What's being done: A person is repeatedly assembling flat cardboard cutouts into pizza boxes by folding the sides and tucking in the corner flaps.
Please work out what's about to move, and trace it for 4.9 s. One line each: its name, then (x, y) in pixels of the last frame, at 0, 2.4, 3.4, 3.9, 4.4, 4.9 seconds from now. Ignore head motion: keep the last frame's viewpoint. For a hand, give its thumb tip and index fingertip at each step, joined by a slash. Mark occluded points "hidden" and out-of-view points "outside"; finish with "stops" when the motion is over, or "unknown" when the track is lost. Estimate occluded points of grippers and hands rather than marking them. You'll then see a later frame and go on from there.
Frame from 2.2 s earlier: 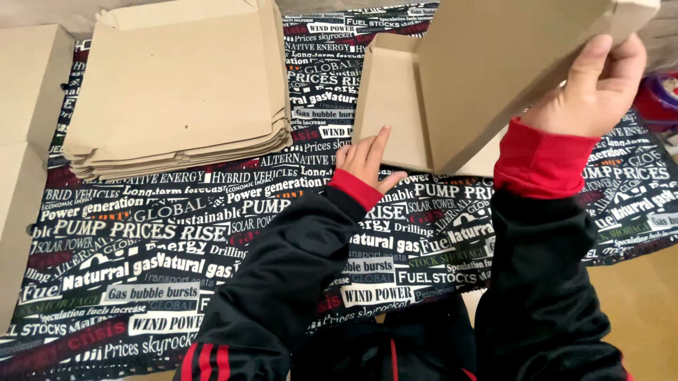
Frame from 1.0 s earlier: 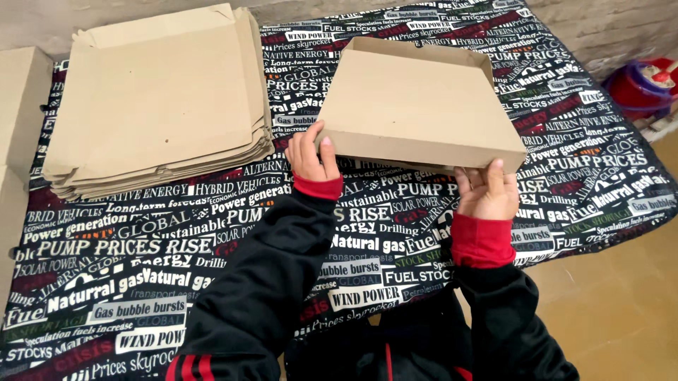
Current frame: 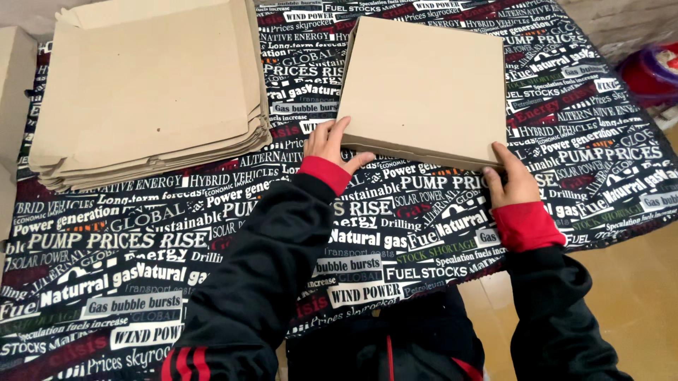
brown cardboard pizza box: (424, 90) outside outside stops
brown cardboard pizza box: (150, 80) (150, 80) (153, 81) (152, 66) (169, 83) (338, 61)
left hand: (367, 148)/(345, 121) outside (140, 167)/(116, 140) (131, 141)/(126, 140) (183, 157)/(169, 163) (327, 136)/(329, 138)

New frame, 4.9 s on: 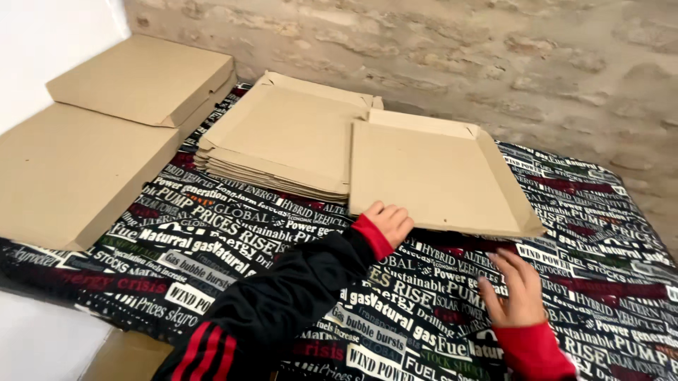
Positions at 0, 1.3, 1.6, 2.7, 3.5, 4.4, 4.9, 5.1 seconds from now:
brown cardboard pizza box: (434, 175) (492, 205) (495, 207) (497, 206) (496, 205) (501, 204) (501, 204) (492, 206)
left hand: (403, 222)/(403, 224) (404, 229)/(404, 227) (416, 225)/(419, 223) (411, 226)/(415, 224) (418, 227)/(417, 225) (428, 227)/(426, 225) (421, 208)/(418, 206) (400, 194)/(399, 192)
right hand: (480, 279)/(489, 255) (477, 252)/(468, 243) (474, 254)/(470, 252) (467, 249)/(473, 251) (452, 242)/(451, 240) (445, 237)/(446, 233) (450, 239)/(452, 226) (455, 245)/(447, 243)

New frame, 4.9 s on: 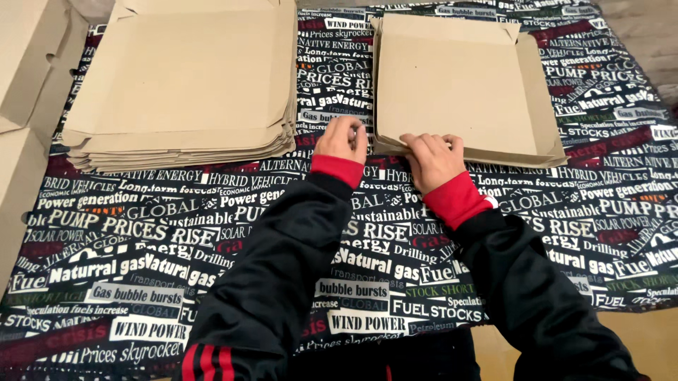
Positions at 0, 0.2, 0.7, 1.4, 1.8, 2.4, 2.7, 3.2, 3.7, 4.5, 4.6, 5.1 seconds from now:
brown cardboard pizza box: (461, 89) (451, 97) (460, 95) (494, 89) (463, 98) (472, 100) (475, 96) (471, 99) (441, 108) (475, 91) (477, 90) (468, 98)
left hand: (367, 130)/(363, 128) (338, 119)/(336, 118) (336, 122)/(334, 120) (341, 128)/(338, 122) (356, 150)/(360, 140) (374, 139)/(371, 136) (385, 145)/(385, 141) (367, 125)/(364, 121) (328, 115)/(326, 113) (341, 125)/(339, 119) (344, 129)/(345, 122) (362, 142)/(369, 132)
right hand: (410, 153)/(408, 138) (415, 161)/(406, 161) (417, 169)/(435, 138) (461, 139)/(467, 125) (452, 159)/(460, 141) (437, 157)/(434, 148) (433, 160)/(429, 142) (432, 160)/(432, 135) (506, 130)/(511, 137) (468, 150)/(474, 140) (455, 146)/(457, 140) (443, 156)/(442, 145)

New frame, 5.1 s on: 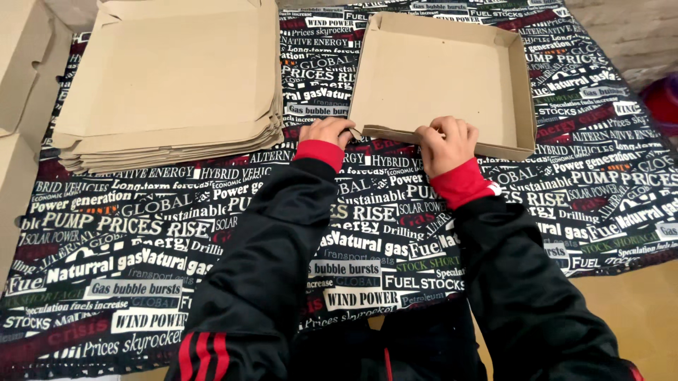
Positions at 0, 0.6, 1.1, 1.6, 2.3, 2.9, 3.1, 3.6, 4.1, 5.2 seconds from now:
brown cardboard pizza box: (443, 85) (444, 84) (450, 87) (427, 93) (438, 86) (446, 86) (441, 94) (440, 95) (447, 97) (445, 98)
left hand: (347, 133)/(352, 124) (362, 128)/(359, 124) (374, 130)/(371, 127) (318, 109)/(316, 104) (322, 115)/(319, 111) (340, 116)/(346, 100) (341, 131)/(349, 114) (330, 122)/(336, 119) (362, 125)/(359, 120) (353, 127)/(356, 120)
right hand: (424, 141)/(421, 130) (413, 143)/(414, 138) (408, 133)/(411, 136) (415, 153)/(411, 157) (441, 159)/(439, 141) (421, 138)/(426, 139) (427, 143)/(431, 146) (427, 147)/(430, 148) (425, 149)/(427, 149) (373, 125)/(357, 111)

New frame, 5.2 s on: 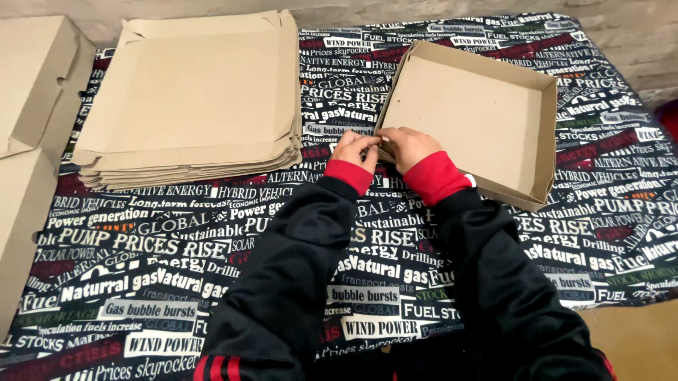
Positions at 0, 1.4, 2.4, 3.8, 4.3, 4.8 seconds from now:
brown cardboard pizza box: (468, 122) (493, 105) (494, 128) (482, 121) (483, 119) (477, 119)
left hand: (373, 146)/(376, 140) (431, 181)/(420, 140) (392, 146)/(395, 126) (386, 147)/(396, 130) (380, 134)/(387, 120) (394, 150)/(385, 131)
right hand: (393, 145)/(377, 131) (624, 51)/(657, 33) (589, 196)/(607, 198) (564, 192)/(569, 191) (556, 196)/(571, 185) (537, 200)/(548, 187)

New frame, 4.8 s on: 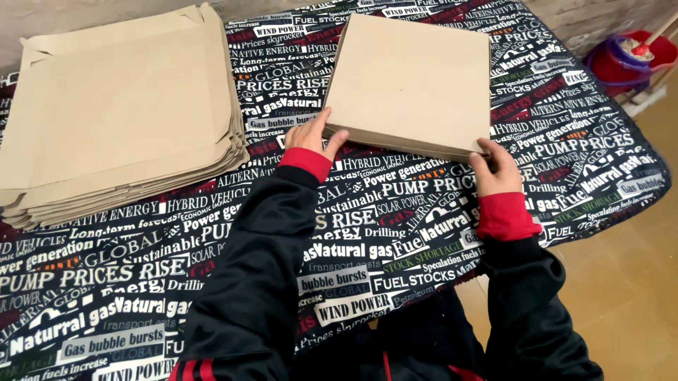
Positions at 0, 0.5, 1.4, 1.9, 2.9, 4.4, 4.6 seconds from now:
brown cardboard pizza box: (411, 85) (405, 99) outside outside outside outside outside
flat cardboard pizza box cutout: (114, 104) (114, 104) (114, 104) (114, 104) (114, 104) (62, 125) (60, 124)
left hand: (340, 130)/(328, 112) (323, 143)/(320, 104) (38, 353)/(56, 337) outside outside (137, 157)/(131, 167) (132, 163)/(130, 163)
right hand: (479, 153)/(487, 139) (508, 144)/(499, 138) (475, 154)/(480, 127) (469, 136)/(463, 132) (461, 159)/(455, 166) (442, 179)/(440, 177) (442, 180)/(439, 178)

